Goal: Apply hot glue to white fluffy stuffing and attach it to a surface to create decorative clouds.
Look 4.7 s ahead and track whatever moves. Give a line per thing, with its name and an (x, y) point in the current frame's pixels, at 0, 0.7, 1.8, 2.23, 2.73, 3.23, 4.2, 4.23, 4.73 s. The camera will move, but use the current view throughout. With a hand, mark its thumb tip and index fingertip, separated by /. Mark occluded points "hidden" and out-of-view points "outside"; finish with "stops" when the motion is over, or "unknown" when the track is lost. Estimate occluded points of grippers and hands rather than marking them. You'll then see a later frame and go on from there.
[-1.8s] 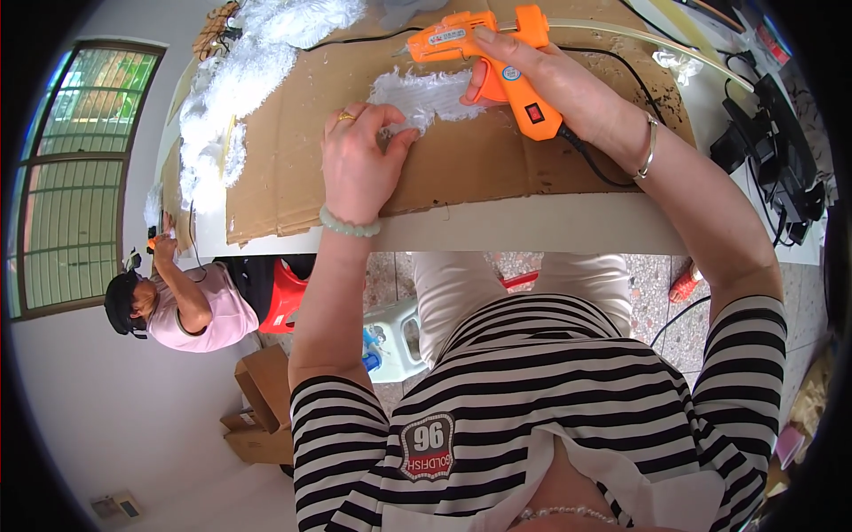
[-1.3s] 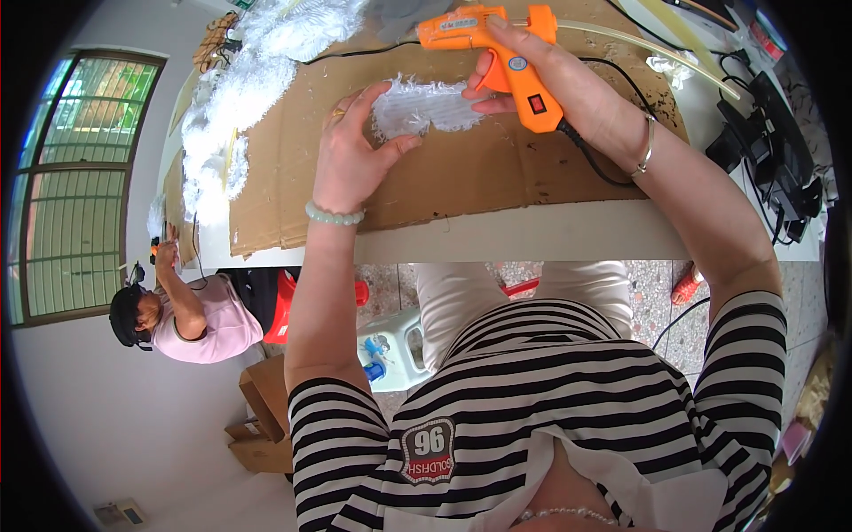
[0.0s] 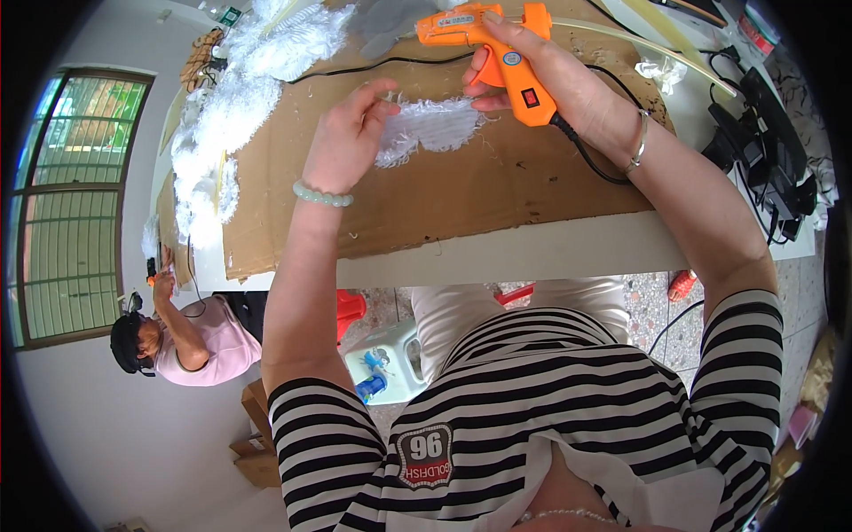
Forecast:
orange hot glue gun: (501, 41) (561, 10) (535, 79) (524, 78) (518, 82) (521, 81) (533, 85) (532, 85) (536, 91)
white fluffy wing-shaped fabric piece: (423, 128) (428, 126) (421, 145) (435, 142) stops
left hand: (375, 101)/(386, 82) (391, 91)/(393, 77) (418, 113)/(415, 89) (433, 112)/(432, 98) (433, 114)/(433, 94) (431, 112)/(434, 94) stops
right hand: (487, 17)/(471, 63) outside/(508, 8) (510, 93)/(518, 98) (509, 94)/(528, 111) (503, 93)/(529, 110) (510, 99)/(529, 106) (524, 102)/(547, 111) (525, 103)/(549, 111) (529, 107)/(549, 113)

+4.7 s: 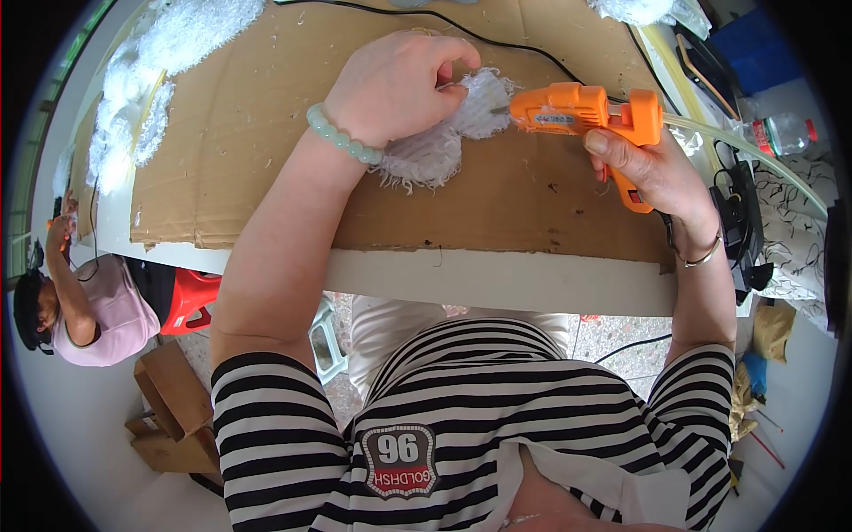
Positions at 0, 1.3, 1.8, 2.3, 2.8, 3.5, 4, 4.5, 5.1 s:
orange hot glue gun: (592, 120) (570, 130) (617, 98) (696, 94) (659, 75) (665, 77) (653, 72) (651, 75) (657, 82)
white fluffy wing-shaped fabric piece: (447, 129) (442, 128) (444, 125) (432, 109) (420, 113) (410, 120) (434, 127) (420, 119) (451, 120)
left hand: (449, 85)/(464, 72) (451, 88)/(461, 63) (451, 89)/(459, 72) (450, 30)/(456, 30) (466, 64)/(454, 57) (429, 76)/(440, 78) (456, 76)/(486, 80) (419, 80)/(444, 85) (469, 118)/(477, 83)
right hand: (587, 135)/(589, 143) (561, 150)/(559, 142) (624, 101)/(614, 130) (732, 108)/(695, 93) (680, 55)/(638, 44) (690, 55)/(645, 34) (675, 51)/(631, 39) (675, 51)/(630, 35) (682, 60)/(634, 31)

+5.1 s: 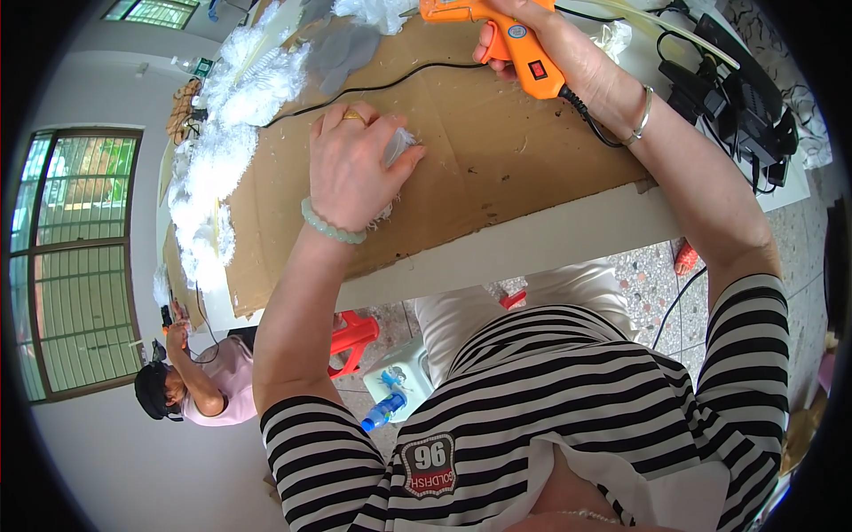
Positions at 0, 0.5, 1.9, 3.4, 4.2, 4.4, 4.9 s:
white fluffy wing-shaped fabric piece: (391, 162) (380, 174) (367, 172) (369, 173) stops
left hand: (411, 151)/(397, 125) (385, 146)/(384, 142) (336, 147)/(346, 140) (330, 133)/(332, 118) (339, 152)/(368, 142) (339, 160)/(369, 150) (338, 157)/(369, 143)
right hand: outside outside/(463, 28) outside/(470, 36) (484, 3)/(467, 34) (479, 4)/(462, 44) stops

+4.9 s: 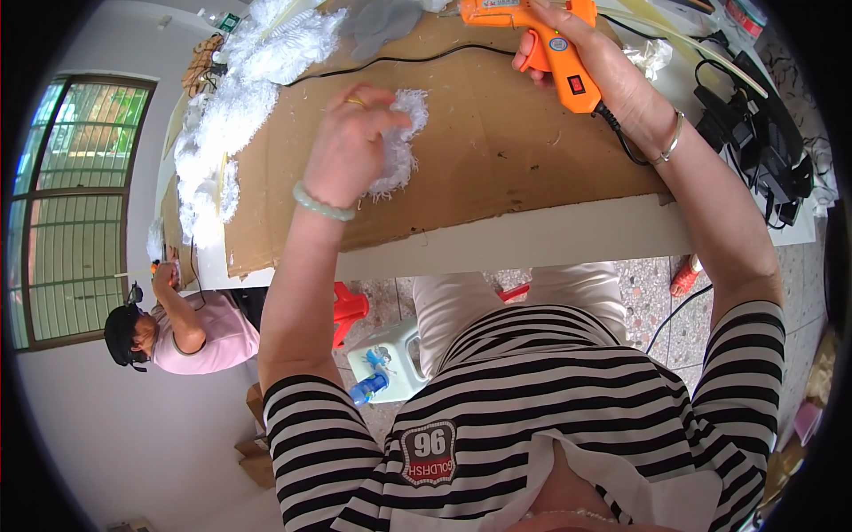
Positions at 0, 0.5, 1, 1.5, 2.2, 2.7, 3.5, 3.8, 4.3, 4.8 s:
white fluffy wing-shaped fabric piece: (395, 144) (392, 139) (388, 135) (389, 134) (382, 135) (379, 134) (387, 128) (379, 133) stops
left hand: (362, 123)/(396, 113) (356, 177)/(391, 161) (371, 189)/(391, 173) (357, 184)/(385, 157) (339, 198)/(364, 172) (293, 161)/(296, 145) (339, 142)/(361, 127) (314, 134)/(331, 118) (217, 161)/(217, 158) (315, 150)/(333, 131)
right hand: outside/(506, 28) outside/(508, 26) outside/(505, 24) outside/(507, 24) outside/(512, 23) (528, 4)/(524, 44) (523, 3)/(517, 42) (523, 3)/(510, 36) (525, 1)/(521, 44) outside/(521, 47)

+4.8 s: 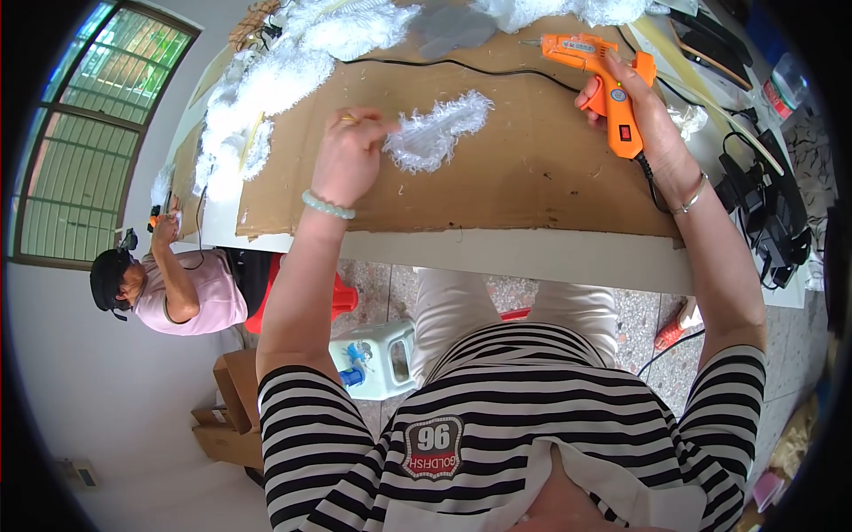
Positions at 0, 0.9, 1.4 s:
orange hot glue gun: (607, 72) (602, 75) (582, 64)
left hand: (366, 133)/(389, 119) (364, 131)/(370, 119) (363, 117)/(354, 91)
right hand: (608, 51)/(592, 91) (605, 53)/(586, 95) (579, 45)/(564, 79)

